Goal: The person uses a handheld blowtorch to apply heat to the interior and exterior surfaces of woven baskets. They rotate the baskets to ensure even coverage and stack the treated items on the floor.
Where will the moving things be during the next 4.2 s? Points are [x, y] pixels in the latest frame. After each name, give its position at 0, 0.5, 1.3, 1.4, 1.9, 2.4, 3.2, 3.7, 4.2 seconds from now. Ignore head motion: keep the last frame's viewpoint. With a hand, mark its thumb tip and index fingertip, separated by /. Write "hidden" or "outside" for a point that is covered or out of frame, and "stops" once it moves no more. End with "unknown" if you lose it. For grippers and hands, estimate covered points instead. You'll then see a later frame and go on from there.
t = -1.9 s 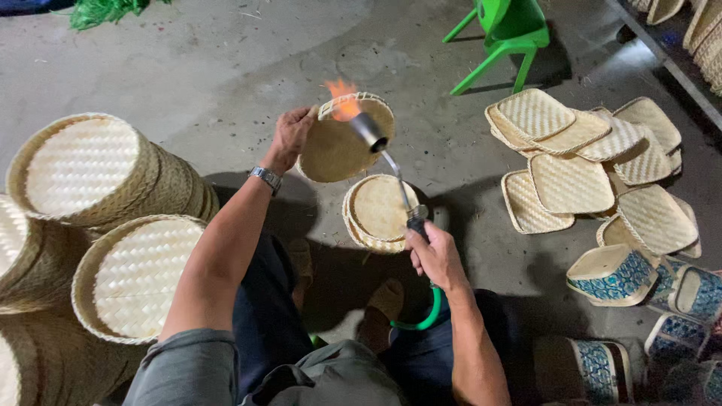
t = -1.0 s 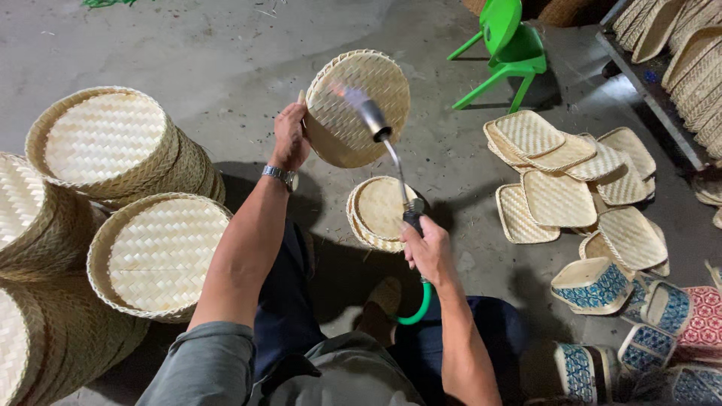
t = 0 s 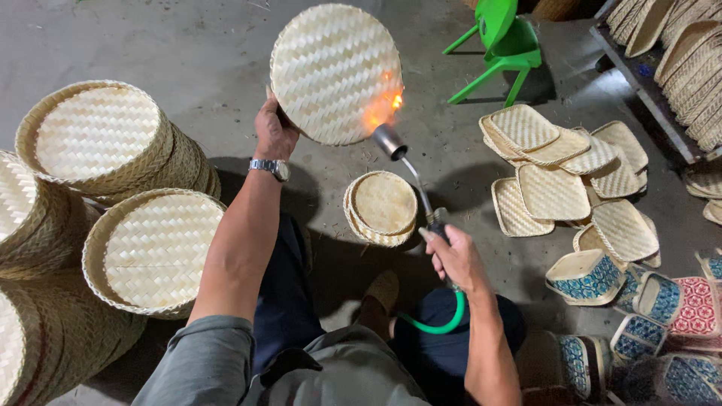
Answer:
blowtorch with green hose: [428, 210] [419, 218] [445, 201] [457, 195] [459, 187] [415, 197] [436, 195] [449, 185] [464, 157]
round woven bamboo basket: [336, 74] [328, 69] [332, 79] [336, 85] [351, 117] [354, 108] [350, 123] [343, 84] [372, 102]
left hand: [274, 95]/[288, 83] [268, 94]/[273, 80] [267, 92]/[280, 83] [271, 89]/[282, 84] [299, 93]/[302, 99] [312, 99]/[319, 96] [334, 120]/[342, 113] [355, 147]/[358, 150] [369, 172]/[370, 166]
right hand: [428, 234]/[431, 246] [421, 244]/[426, 257] [445, 226]/[448, 243] [456, 221]/[455, 233] [456, 210]/[458, 226] [420, 223]/[429, 239] [438, 220]/[443, 236] [446, 210]/[452, 227] [455, 176]/[460, 194]

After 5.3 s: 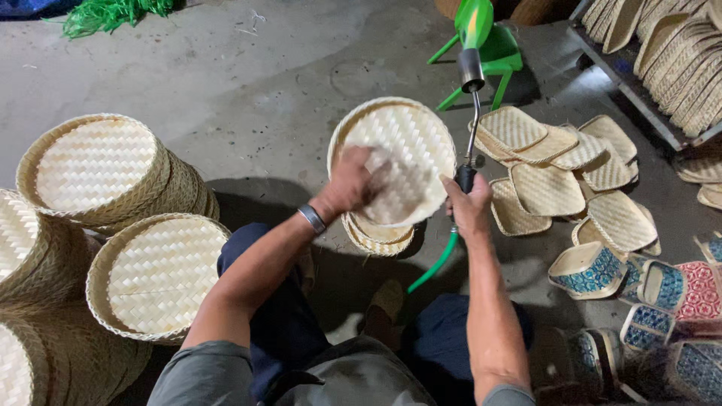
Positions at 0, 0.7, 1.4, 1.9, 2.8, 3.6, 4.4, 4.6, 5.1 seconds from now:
blowtorch with green hose: [469, 155] [440, 181] [409, 193] [399, 173] [423, 175] [445, 163] [415, 163] [419, 172] [401, 185]
round woven bamboo basket: [391, 161] [373, 150] [326, 71] [325, 67] [319, 64] [338, 85] [362, 95] [354, 92] [349, 86]
left hand: [388, 186]/[392, 155] [329, 128]/[336, 128] [274, 94]/[279, 86] [276, 99]/[279, 88] [271, 96]/[272, 85] [285, 102]/[288, 94] [306, 103]/[312, 98] [301, 103]/[305, 95] [297, 102]/[299, 93]
right hand: [443, 178]/[455, 181] [435, 198]/[438, 211] [410, 219]/[416, 230] [399, 197]/[404, 209] [421, 197]/[429, 212] [442, 183]/[447, 200] [421, 187]/[426, 202] [418, 197]/[427, 211] [409, 214]/[415, 225]

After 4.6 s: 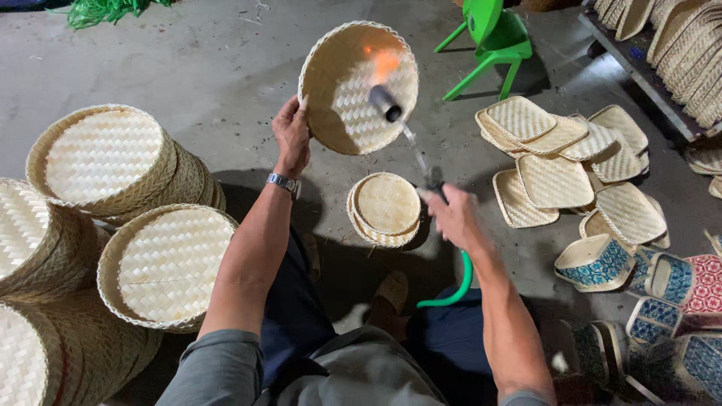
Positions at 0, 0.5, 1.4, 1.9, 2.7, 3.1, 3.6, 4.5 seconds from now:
blowtorch with green hose: [424, 169] [405, 182] [407, 176] [428, 140] [416, 151] [470, 199] [477, 211] [439, 188]
round woven bamboo basket: [358, 88] [353, 82] [364, 76] [360, 109] [366, 110] [358, 113] [326, 148] [356, 130]
left hand: [305, 99]/[308, 91] [301, 98]/[303, 90] [307, 99]/[312, 91] [310, 103]/[312, 96] [320, 109]/[304, 83] [317, 119]/[314, 96] [338, 149]/[331, 145] [309, 111]/[311, 115]
right hand: [423, 194]/[431, 208] [414, 211]/[420, 222] [414, 201]/[422, 215] [428, 168]/[434, 184] [416, 177]/[421, 193] [464, 221]/[464, 239] [471, 232]/[471, 249] [437, 209]/[437, 224]

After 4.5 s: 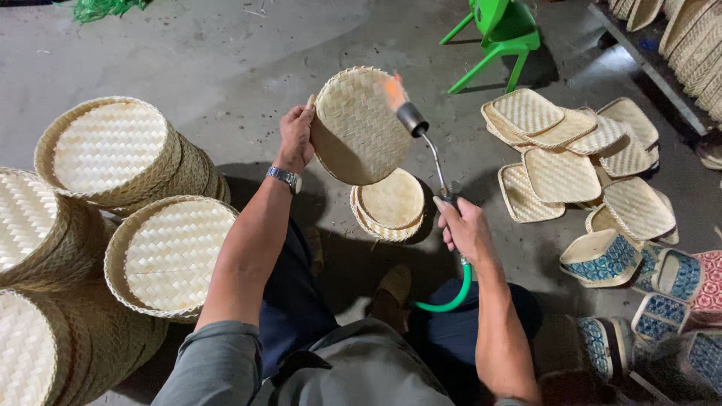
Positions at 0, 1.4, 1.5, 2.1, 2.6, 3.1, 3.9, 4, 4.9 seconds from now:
blowtorch with green hose: [442, 183] [458, 176] [454, 174] [455, 172] [460, 176] [448, 180] [472, 162] [470, 160] [467, 154]
round woven bamboo basket: [360, 125] [112, 119] [59, 144] outside [59, 133] [69, 137] [127, 111] stops
left hand: [312, 105]/[315, 110] [229, 138]/[222, 126] [193, 148]/[183, 140] [80, 216]/[78, 201] [149, 159]/[154, 151] [157, 167]/[151, 152] [353, 155]/[349, 144] [357, 174]/[353, 173] [379, 223]/[371, 225]
right hand: [440, 205]/[440, 219] [453, 195]/[455, 211] [452, 198]/[454, 211] [453, 194]/[458, 213] [457, 202]/[461, 218] [445, 202]/[448, 219] [460, 184]/[465, 195] [460, 183]/[464, 191] [456, 172]/[464, 183]

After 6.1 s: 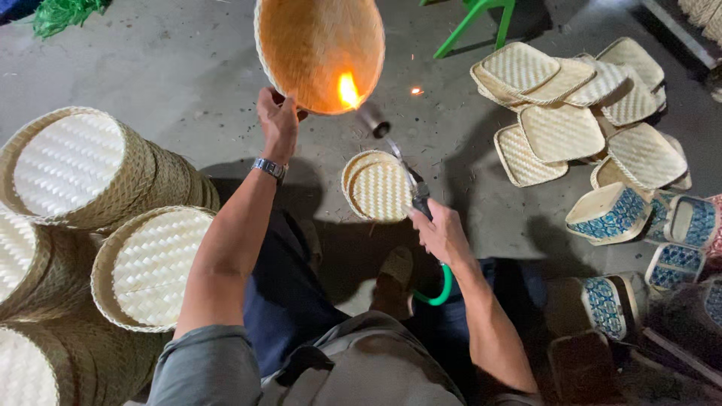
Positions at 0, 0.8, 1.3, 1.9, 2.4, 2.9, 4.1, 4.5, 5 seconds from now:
blowtorch with green hose: [411, 180] [445, 161] [455, 151] [455, 148] [452, 148] [437, 138] [433, 181] [436, 171] [408, 190]
round woven bamboo basket: [320, 47] [338, 63] [348, 76] [350, 86] [350, 95] [357, 107] [356, 99] [352, 88] [339, 66]
left hand: [292, 91]/[286, 89] [301, 101]/[296, 99] [303, 106]/[300, 99] [299, 113]/[296, 97] [300, 109]/[299, 98] [304, 109]/[305, 100] [298, 111]/[297, 97] [298, 112]/[300, 96] [296, 101]/[292, 91]
right hand: [410, 212]/[417, 218] [438, 188]/[448, 199] [447, 177]/[455, 190] [449, 175]/[457, 190] [448, 173]/[456, 188] [433, 163]/[441, 179] [435, 204]/[440, 218] [426, 195]/[434, 208] [413, 215]/[418, 224]

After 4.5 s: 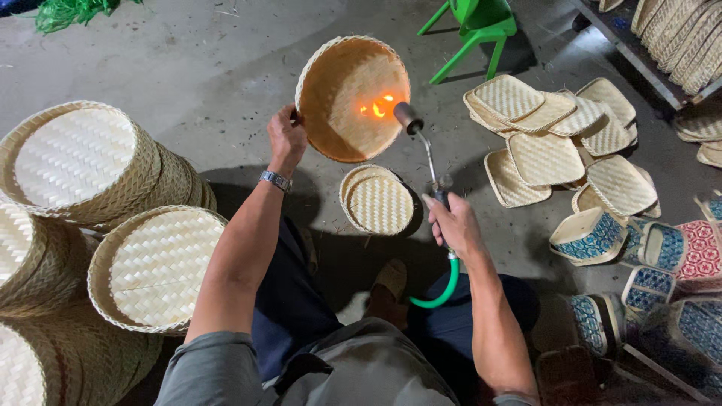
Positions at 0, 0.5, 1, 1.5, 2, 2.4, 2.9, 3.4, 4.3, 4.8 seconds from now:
blowtorch with green hose: [434, 179] [408, 197] [410, 137] [441, 155] [465, 143] [477, 118] [459, 145] [420, 181] [390, 196] [407, 178]
round woven bamboo basket: [353, 99] [341, 78] [355, 102] [350, 106] [363, 82] [398, 109] [380, 175] [357, 127] [298, 74] [296, 79]
left hand: [300, 120]/[301, 105] [298, 109]/[294, 100] [305, 121]/[304, 107] [297, 119]/[299, 111] [320, 127]/[320, 122] [349, 149]/[350, 140] [338, 134]/[344, 130] [311, 112]/[312, 114] [250, 97]/[250, 91] [246, 96]/[243, 87]
right hand: [425, 202]/[432, 215] [413, 222]/[417, 230] [411, 163]/[419, 176] [431, 175]/[435, 189] [438, 164]/[444, 170] [444, 148]/[456, 151] [447, 171]/[452, 176] [423, 196]/[426, 215] [399, 218]/[409, 233] [411, 195]/[417, 211]

